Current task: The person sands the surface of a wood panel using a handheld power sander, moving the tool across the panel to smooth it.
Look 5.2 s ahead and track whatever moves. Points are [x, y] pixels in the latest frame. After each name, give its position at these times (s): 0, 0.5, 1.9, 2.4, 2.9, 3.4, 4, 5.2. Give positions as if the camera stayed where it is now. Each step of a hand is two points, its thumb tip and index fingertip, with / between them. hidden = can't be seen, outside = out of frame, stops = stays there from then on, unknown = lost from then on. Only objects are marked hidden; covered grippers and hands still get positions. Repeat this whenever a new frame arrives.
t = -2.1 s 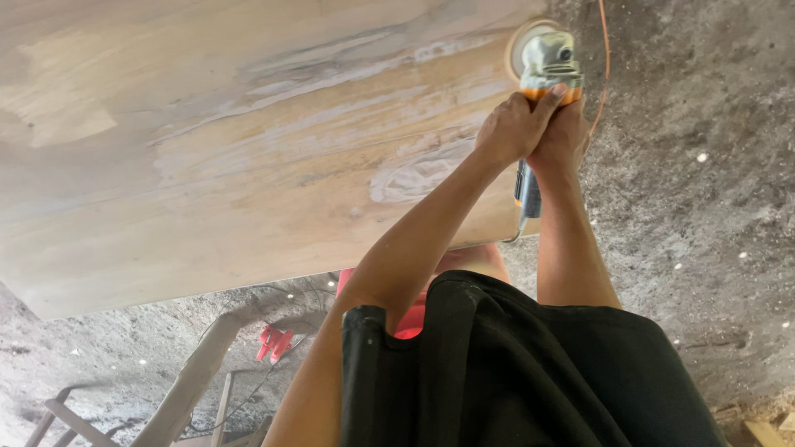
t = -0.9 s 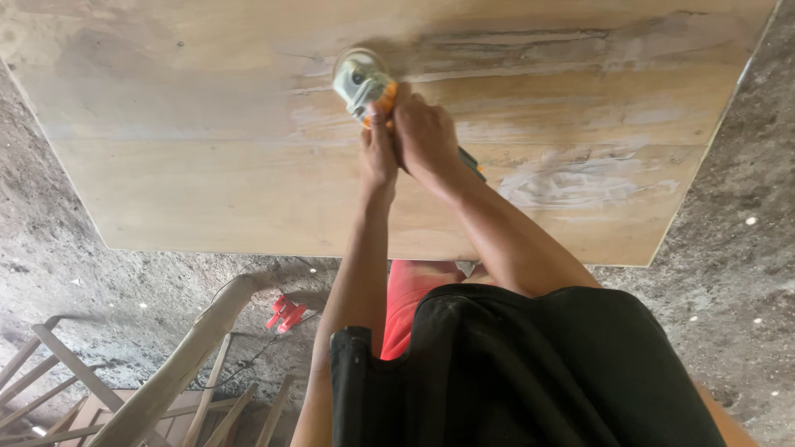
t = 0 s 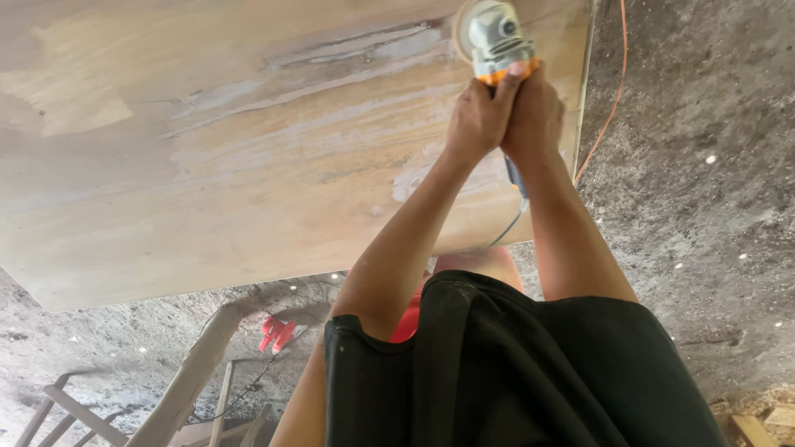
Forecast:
orange and silver power sander: [506, 68] [557, 39] [552, 42] [349, 96] [427, 91] [478, 79] [567, 41] [233, 103]
left hand: [517, 67]/[494, 100] [572, 33]/[531, 63] [566, 36]/[522, 67] [342, 98]/[369, 94] [427, 87]/[435, 96] [484, 74]/[474, 97] [590, 33]/[552, 89] [214, 106]/[261, 98]
right hand: [495, 82]/[520, 80] [541, 44]/[557, 52] [524, 52]/[555, 54] [358, 109]/[378, 101] [428, 101]/[453, 97] [468, 91]/[499, 86] [542, 45]/[562, 44] [236, 109]/[258, 105]

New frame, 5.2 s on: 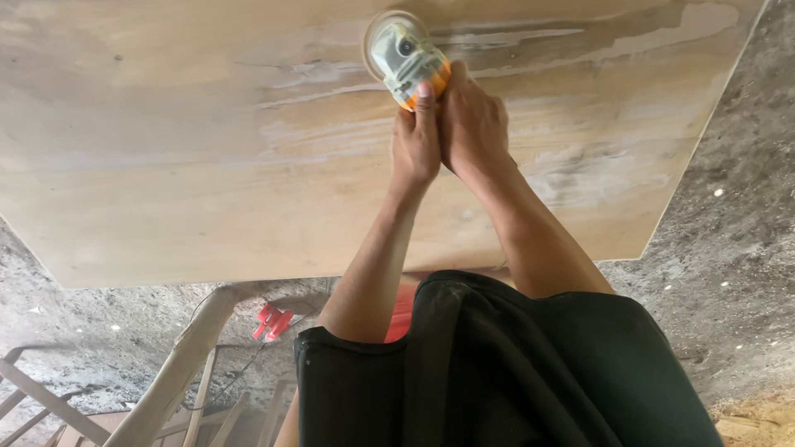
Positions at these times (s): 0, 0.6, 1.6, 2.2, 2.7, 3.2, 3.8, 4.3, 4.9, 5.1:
orange and silver power sander: [424, 84] [587, 74] [659, 49] [379, 79] [555, 65] [639, 112] [414, 186] [552, 164] [668, 151] [715, 142]
left hand: [421, 84]/[438, 83] [605, 68]/[571, 89] [676, 56]/[619, 90] [368, 87]/[401, 88] [563, 62]/[547, 72] [652, 124]/[601, 137] [406, 199]/[429, 189] [556, 169]/[550, 159] [685, 150]/[651, 149] [739, 142]/[683, 153]
right hand: [427, 91]/[449, 89] [574, 81]/[604, 78] [634, 55]/[652, 55] [388, 99]/[410, 84] [549, 73]/[571, 73] [614, 110]/[633, 114] [428, 206]/[441, 183] [549, 170]/[572, 166] [658, 155]/[675, 160] [700, 147]/[715, 155]

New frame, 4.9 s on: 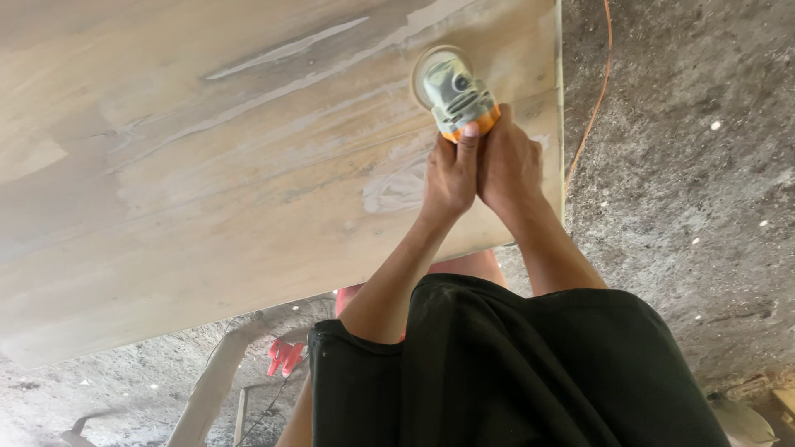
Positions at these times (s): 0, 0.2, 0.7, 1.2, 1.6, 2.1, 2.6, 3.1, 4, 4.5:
orange and silver power sander: [471, 122] [534, 95] [562, 67] [570, 101] [563, 114] [476, 115] [249, 188] [340, 184] [559, 135] [547, 158]
left hand: [466, 121]/[465, 121] [538, 93]/[516, 112] [573, 61]/[540, 94] [582, 93]/[549, 105] [576, 103]/[542, 119] [477, 116]/[461, 137] [239, 199]/[274, 184] [331, 191]/[354, 185] [571, 133]/[537, 147] [553, 158]/[527, 161]
right hand: [462, 128]/[489, 127] [521, 104]/[547, 106] [548, 83]/[578, 78] [555, 106]/[575, 112] [545, 114]/[571, 116] [453, 127]/[486, 122] [261, 199]/[273, 185] [343, 198]/[361, 186] [551, 137]/[572, 143] [537, 157]/[557, 159]

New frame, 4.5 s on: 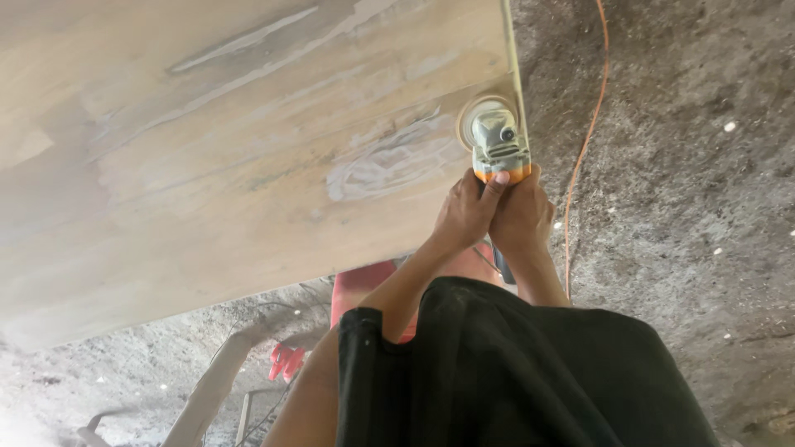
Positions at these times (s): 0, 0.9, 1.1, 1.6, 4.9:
orange and silver power sander: [502, 171] [311, 238] [348, 189] [456, 189] [422, 165]
left hand: [502, 171]/[487, 175] outside outside outside unknown
right hand: [490, 171]/[514, 172] [301, 259]/[312, 223] [329, 212]/[343, 179] [425, 202]/[458, 172] [396, 187]/[408, 164]

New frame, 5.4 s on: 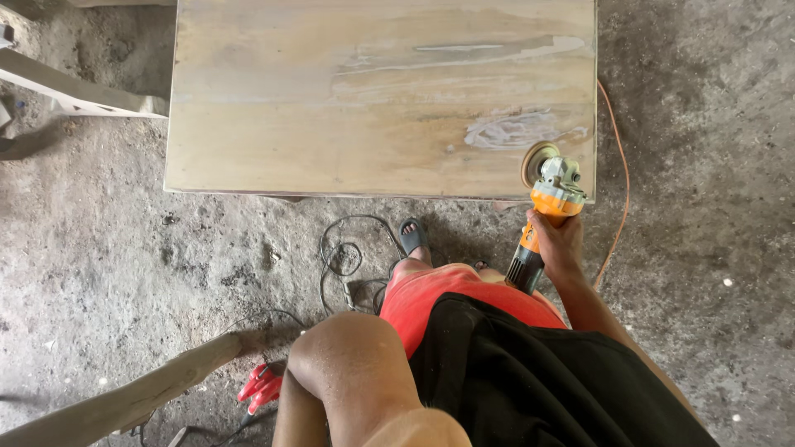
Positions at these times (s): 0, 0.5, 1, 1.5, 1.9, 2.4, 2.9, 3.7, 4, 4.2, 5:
orange and silver power sander: [555, 202] [553, 198] [556, 195] [558, 207] [567, 199] [569, 205] [570, 204] [584, 211] [585, 219] [576, 235] [453, 244]
right hand: [530, 213]/[541, 205] [530, 208]/[539, 200] [532, 206]/[544, 197] [533, 216]/[545, 205] [540, 208]/[554, 199] [543, 214]/[556, 203] [544, 214]/[557, 203] [558, 217]/[571, 208] [559, 223]/[571, 216] [551, 241]/[561, 232] [447, 256]/[467, 243]

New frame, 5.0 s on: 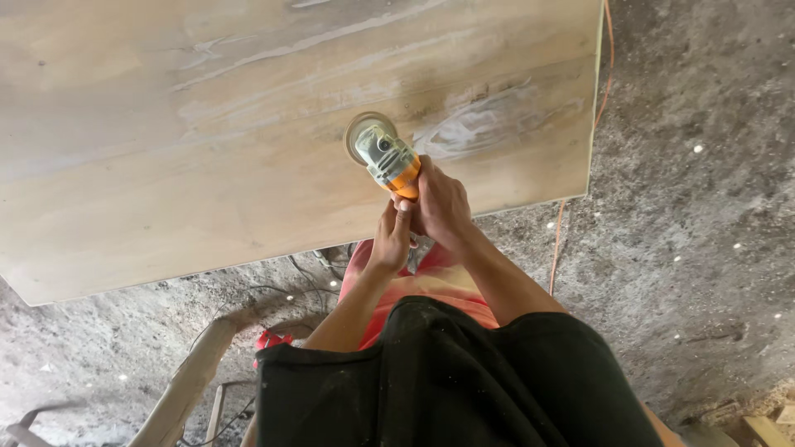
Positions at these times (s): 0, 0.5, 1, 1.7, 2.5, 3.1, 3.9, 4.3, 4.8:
orange and silver power sander: [400, 175] [512, 156] [563, 166] [437, 158] [404, 194] [502, 177] [584, 164] [572, 139] [379, 156]
left hand: [404, 198]/[417, 194] [505, 174]/[504, 175] [568, 175]/[546, 186] [386, 190]/[365, 165] [382, 225]/[395, 223] [483, 187]/[489, 187] [575, 163]/[565, 187] [570, 136]/[542, 172] [362, 172]/[391, 163]
right hand: [396, 197]/[417, 172] [498, 166]/[526, 154] [544, 175]/[573, 166] [415, 179]/[444, 155] [399, 212]/[421, 181] [482, 186]/[521, 172] [562, 165]/[590, 166] [547, 145]/[576, 145] [383, 172]/[403, 153]

